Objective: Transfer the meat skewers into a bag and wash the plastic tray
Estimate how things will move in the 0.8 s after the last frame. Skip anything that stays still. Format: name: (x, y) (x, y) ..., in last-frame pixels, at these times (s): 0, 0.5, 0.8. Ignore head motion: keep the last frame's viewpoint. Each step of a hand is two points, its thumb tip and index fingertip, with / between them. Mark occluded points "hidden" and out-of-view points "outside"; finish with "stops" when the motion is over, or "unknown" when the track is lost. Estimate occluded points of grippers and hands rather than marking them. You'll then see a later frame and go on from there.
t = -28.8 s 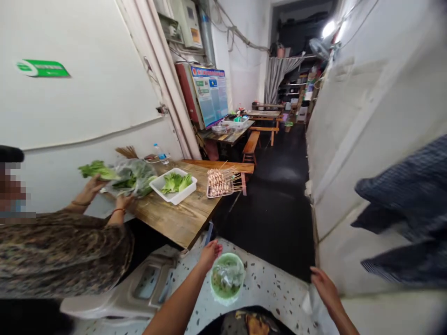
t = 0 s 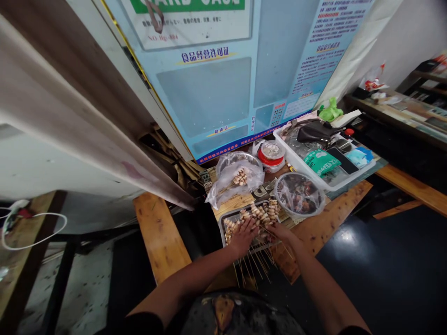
right hand: (263, 226)/(265, 227) (272, 226)/(271, 225) (281, 229)/(277, 229)

